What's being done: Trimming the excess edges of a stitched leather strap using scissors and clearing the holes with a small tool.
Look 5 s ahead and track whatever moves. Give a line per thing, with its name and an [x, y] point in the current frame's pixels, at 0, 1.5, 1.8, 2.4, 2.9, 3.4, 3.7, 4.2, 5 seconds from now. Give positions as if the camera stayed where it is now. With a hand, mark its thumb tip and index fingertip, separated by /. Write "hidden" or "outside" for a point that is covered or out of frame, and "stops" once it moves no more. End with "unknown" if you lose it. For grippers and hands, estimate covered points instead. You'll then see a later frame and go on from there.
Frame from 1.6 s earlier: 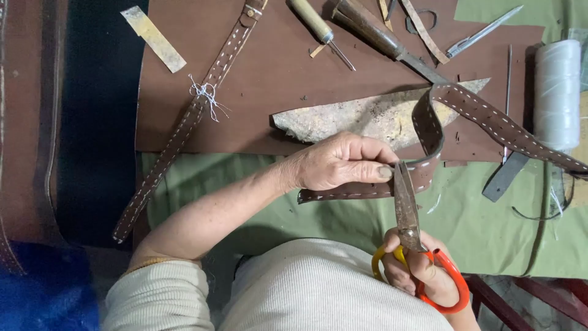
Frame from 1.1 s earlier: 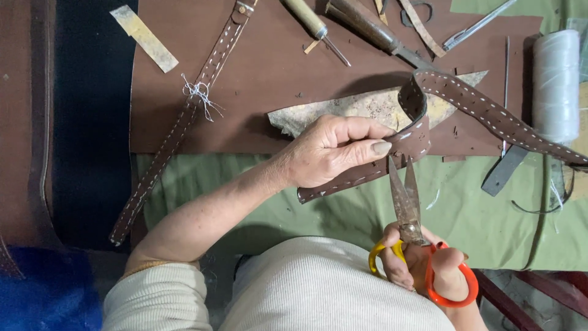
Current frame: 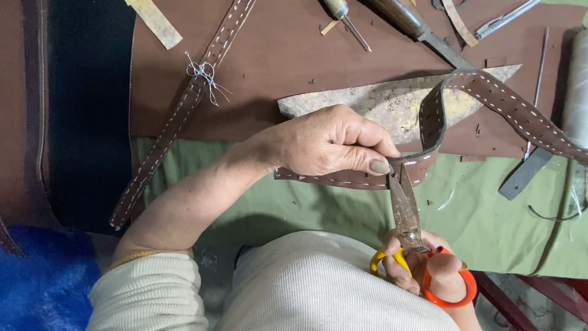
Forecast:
scissors with red and yellow handles: [412, 239] [536, 239] [447, 167] [403, 159] [396, 225] [394, 222] [395, 221] [426, 236] [403, 234]
long wide stitched brown leather strap: [454, 79] [437, 79] [435, 80] [413, 86] [413, 84] [410, 84] [408, 85] [431, 88] [429, 98]
left hand: [386, 170]/[398, 175] [364, 161]/[375, 159] [352, 170]/[374, 145] [336, 158]/[338, 151] [344, 159]/[351, 156] [346, 162]/[352, 160] [343, 160]/[326, 167] [344, 172]/[354, 162] [349, 173]/[357, 173]
right hand: [455, 257]/[388, 253] [568, 280]/[494, 244] [434, 181]/[426, 162] [386, 193]/[383, 135] [446, 247]/[372, 227] [435, 244]/[369, 226] [432, 244]/[371, 228] [425, 247]/[398, 245] [431, 254]/[381, 248]

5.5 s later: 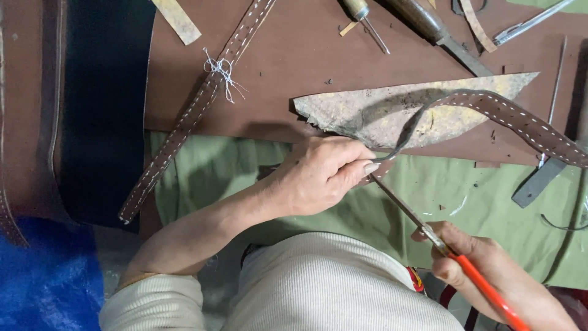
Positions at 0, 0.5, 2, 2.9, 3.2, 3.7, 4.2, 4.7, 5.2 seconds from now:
scissors with red and yellow handles: [439, 244] [409, 237] outside [512, 177] [459, 180] [433, 183] [439, 184] [433, 184] [440, 193]
long wide stitched brown leather strap: [448, 98] [459, 93] [502, 109] [567, 65] [541, 64] [533, 64] [524, 64] [533, 58] [550, 49]
left hand: [367, 161]/[362, 170] [374, 161]/[376, 176] [352, 141]/[347, 154] [417, 90]/[422, 90] [406, 93]/[411, 104] [406, 96]/[413, 108] [405, 101]/[413, 99] [412, 102]/[411, 111] [431, 109]/[417, 119]
right hand: [437, 252]/[411, 252] [427, 257]/[381, 235] outside outside [483, 196]/[429, 187] [458, 191]/[407, 191] [453, 191]/[412, 195] [451, 195]/[406, 195] [442, 201]/[414, 193]

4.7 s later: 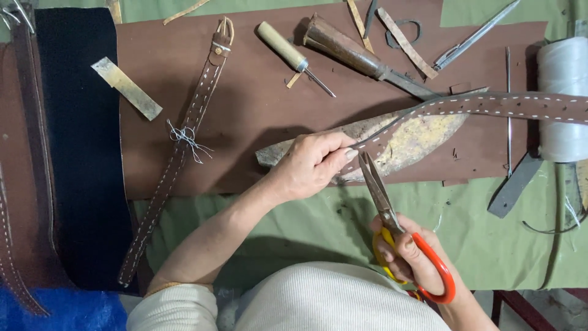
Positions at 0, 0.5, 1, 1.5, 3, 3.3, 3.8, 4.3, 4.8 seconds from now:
scissors with red and yellow handles: [391, 222] [403, 226] [405, 226] [401, 230] [402, 232] [395, 216] [392, 215] [387, 218] [405, 220]
long wide stitched brown leather strap: [446, 106] [444, 111] [444, 120] [449, 130] [454, 109] [482, 105] [459, 112] [459, 112] [432, 118]
left hand: [352, 152]/[354, 158] [361, 165]/[351, 176] [369, 165]/[368, 180] [366, 164]/[342, 180] [353, 171]/[355, 165] [366, 162]/[372, 137] [377, 185]/[414, 180] [374, 182]/[398, 189] [316, 116]/[316, 112]
right hand: [404, 236]/[371, 232] [404, 236]/[382, 227] [430, 247]/[384, 240] [405, 248]/[379, 234] [380, 241]/[392, 222] [384, 233]/[378, 225] [400, 230]/[373, 231] [384, 231]/[390, 184] [434, 227]/[387, 215]

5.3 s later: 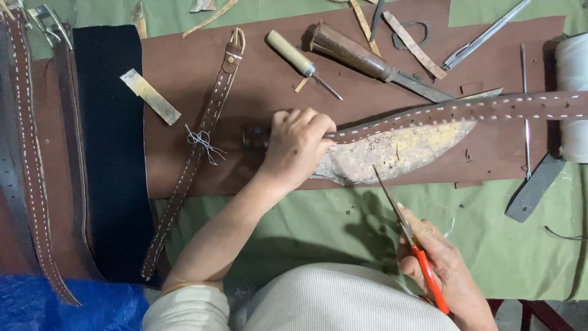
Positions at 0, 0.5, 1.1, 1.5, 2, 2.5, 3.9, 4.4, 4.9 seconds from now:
scissors with red and yellow handles: [411, 239] [411, 229] [407, 233] [405, 232] [402, 239] [403, 240] [401, 237] [410, 217] [407, 222]
long wide stitched brown leather strap: [436, 114] [456, 101] [470, 89] [461, 78] [451, 78] [457, 79] [460, 77] [475, 60] [475, 60]
left hand: [334, 145]/[329, 132] [375, 164]/[371, 143] [383, 168]/[376, 145] [384, 170]/[377, 155] [376, 172]/[370, 161] [382, 172]/[385, 160] [387, 172]/[393, 162] [383, 210]/[394, 209] [395, 192]/[431, 189]
right hand: [406, 256]/[400, 209] [440, 237]/[386, 233] [434, 240]/[383, 238] [433, 238]/[382, 239] [421, 250]/[381, 239] [417, 257]/[379, 239] [391, 252]/[379, 245] [401, 229]/[390, 225] [401, 233]/[389, 230]

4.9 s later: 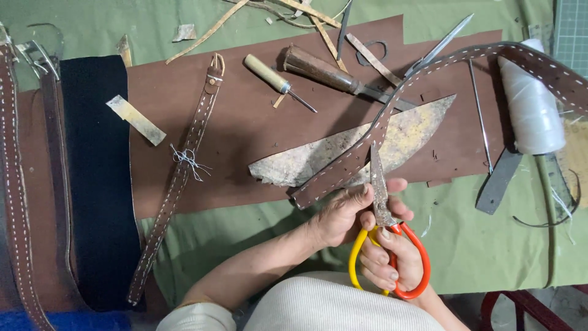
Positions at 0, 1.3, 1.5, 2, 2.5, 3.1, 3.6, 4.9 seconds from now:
scissors with red and yellow handles: [384, 218] [377, 217] [372, 216] [371, 217] [370, 216] [369, 217] [370, 215] [390, 213]
long wide stitched brown leather strap: [423, 72] [414, 85] [410, 98] [399, 96] [404, 85] [400, 84] [401, 83] [416, 81]
left hand: [370, 191]/[403, 186] [354, 151]/[376, 153] [345, 150]/[370, 159] [342, 157]/[368, 152] [345, 157]/[370, 149] [339, 156]/[372, 143] [340, 155]/[376, 144] [333, 289]/[338, 290]
right hand: [380, 229]/[369, 227] [375, 230]/[359, 228] [376, 230]/[354, 225] [383, 230]/[353, 225] [378, 226]/[351, 224] [390, 222]/[351, 224] [391, 225]/[351, 227] [400, 221]/[374, 222]

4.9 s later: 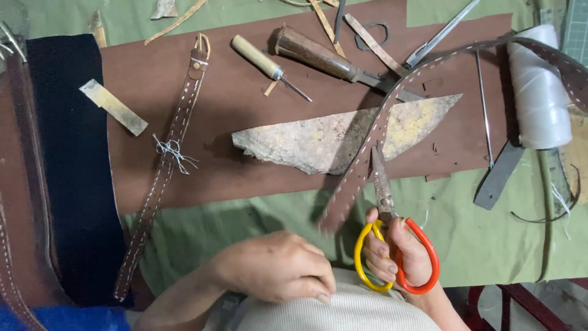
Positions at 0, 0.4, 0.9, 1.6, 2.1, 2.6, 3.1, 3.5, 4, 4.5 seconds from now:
scissors with red and yellow handles: [386, 211] [381, 221] [376, 223] [381, 221] [377, 222] [375, 224] [376, 224] [372, 219] [376, 214] [371, 212]
left hand: [326, 293]/[331, 294] [364, 149]/[363, 163] [352, 135]/[356, 149] [357, 147]/[357, 139] [353, 148]/[356, 147] [351, 151]/[353, 165] [352, 152]/[348, 170] [350, 150]/[350, 143] [354, 200]/[360, 229] [360, 185]/[385, 196]
right hand: [396, 219]/[369, 220] [391, 234]/[362, 230] [389, 236]/[357, 232] [395, 230]/[360, 229] [393, 230]/[358, 230] [378, 237]/[355, 229] [374, 237]/[358, 236] [371, 234]/[355, 229] [380, 230]/[359, 230] [378, 222]/[361, 227]

